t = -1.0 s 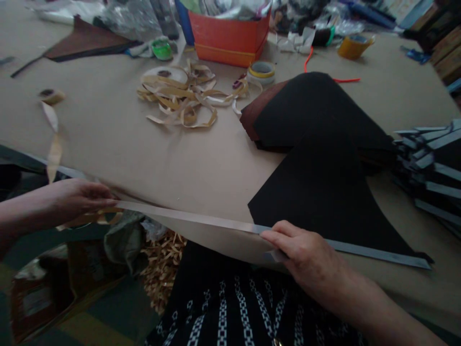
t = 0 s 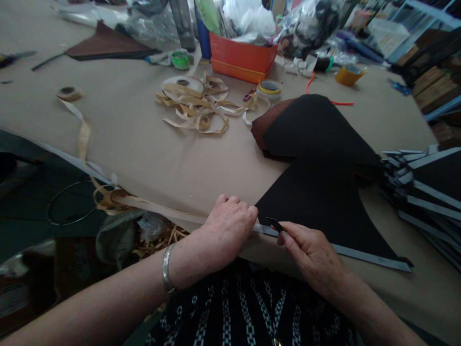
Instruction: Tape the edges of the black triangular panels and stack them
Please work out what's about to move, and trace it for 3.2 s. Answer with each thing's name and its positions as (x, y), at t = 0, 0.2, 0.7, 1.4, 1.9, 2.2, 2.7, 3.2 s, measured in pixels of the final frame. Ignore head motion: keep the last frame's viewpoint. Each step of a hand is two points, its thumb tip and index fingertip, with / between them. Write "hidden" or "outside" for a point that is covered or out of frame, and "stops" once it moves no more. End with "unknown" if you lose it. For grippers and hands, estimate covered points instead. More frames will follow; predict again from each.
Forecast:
black triangular panel: (321, 205) (321, 205) (321, 205) (321, 205) (321, 205) (321, 205) (310, 205) (323, 258)
long strip of double-sided tape: (173, 213) (173, 215) (165, 211) (163, 209) (168, 215) (185, 212) (189, 212) (204, 211)
small blade with yellow handle: (275, 225) (272, 224) (272, 245) (270, 242) (275, 255) (341, 221) (364, 201) (381, 312)
left hand: (250, 224)/(249, 226) (251, 224)/(247, 226) (248, 224)/(245, 224) (249, 220)/(245, 226) (271, 246)/(261, 257) (264, 226)/(256, 235) (268, 229)/(263, 236) (286, 238)/(277, 245)
right hand: (281, 231)/(275, 240) (280, 232)/(274, 237) (267, 234)/(267, 240) (269, 234)/(271, 239) (268, 240)/(267, 238) (337, 215)/(331, 218) (354, 211)/(353, 211) (381, 313)/(392, 333)

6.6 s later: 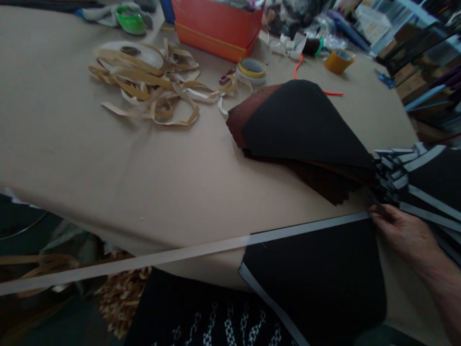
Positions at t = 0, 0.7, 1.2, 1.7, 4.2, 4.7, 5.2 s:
black triangular panel: (303, 127) (303, 127) (303, 127) (303, 127) (303, 127) (303, 127) (296, 120)
long strip of double-sided tape: (151, 259) (124, 262) (119, 263) (111, 263) (223, 199) stops
small blade with yellow handle: (377, 206) (257, 234) (275, 233) (264, 254) outside (323, 160) (320, 150)
right hand: (371, 217)/(369, 213) (260, 242)/(261, 247) (274, 242)/(274, 256) (258, 254)/(253, 260) outside (333, 158)/(325, 152) (323, 158)/(318, 142)

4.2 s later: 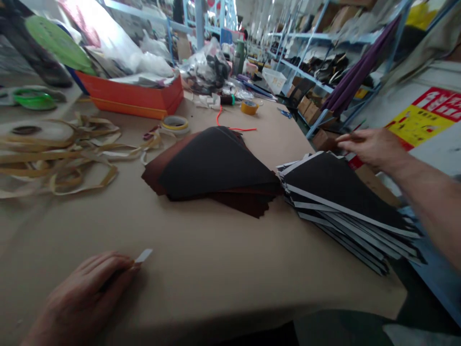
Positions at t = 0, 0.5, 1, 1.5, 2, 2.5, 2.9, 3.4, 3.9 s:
black triangular panel: (215, 166) (215, 166) (207, 163) (202, 151) (220, 243) (214, 239) stops
long strip of double-sided tape: (143, 257) (141, 256) (143, 255) (142, 257) outside (206, 326) (229, 311) (233, 291) (233, 290)
small blade with yellow handle: (341, 149) (238, 188) (233, 180) (232, 166) (238, 304) (231, 289) (274, 274) (305, 245) (297, 249)
left hand: (130, 271)/(134, 271) (131, 268)/(127, 279) (132, 267)/(126, 280) (133, 267)/(127, 279) outside (198, 338)/outside (200, 340)/outside (183, 315)/(162, 343) (181, 311)/(161, 336)
right hand: (320, 143)/(312, 150) (242, 185)/(239, 181) (235, 187)/(231, 175) (234, 170)/(236, 171) (243, 294)/(233, 285) (216, 322)/(219, 324) (264, 292)/(270, 298) (301, 259)/(303, 263) (303, 259)/(306, 266)

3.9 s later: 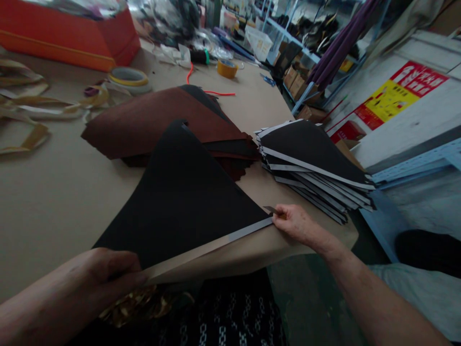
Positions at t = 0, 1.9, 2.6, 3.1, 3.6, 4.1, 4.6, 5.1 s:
black triangular panel: (180, 198) (180, 198) (178, 206) (170, 205) stops
long strip of double-sided tape: (205, 249) outside (32, 322) (88, 320) outside outside outside outside
small blade with yellow handle: (271, 210) (265, 217) (244, 192) (231, 182) (134, 282) (128, 293) (142, 292) (144, 291)
right hand: (275, 218)/(278, 223) (255, 229)/(260, 234) (241, 199)/(242, 198) (220, 198)/(224, 193) (141, 286)/(146, 279) (134, 297)/(134, 308) (148, 306)/(146, 310) (151, 302)/(149, 306)

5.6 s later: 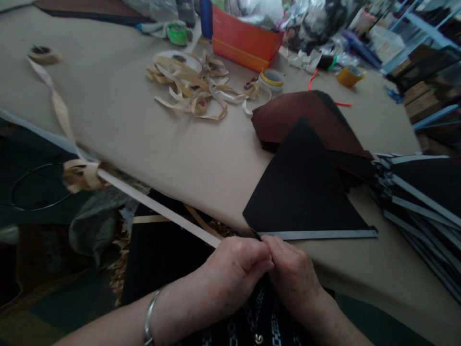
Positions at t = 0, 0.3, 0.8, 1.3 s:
black triangular panel: (303, 190) (303, 190) (299, 198) (304, 252)
long strip of double-sided tape: (166, 212) (156, 196) (170, 192) (199, 197)
small blade with yellow handle: (312, 234) (349, 230) (353, 198) (360, 303)
left hand: (265, 258)/(256, 273) (244, 229)/(235, 243) (264, 225)/(254, 236) (282, 225)/(268, 235)
right hand: (267, 251)/(260, 255) (344, 227)/(335, 228) (342, 207)/(352, 214) (348, 311)/(367, 331)

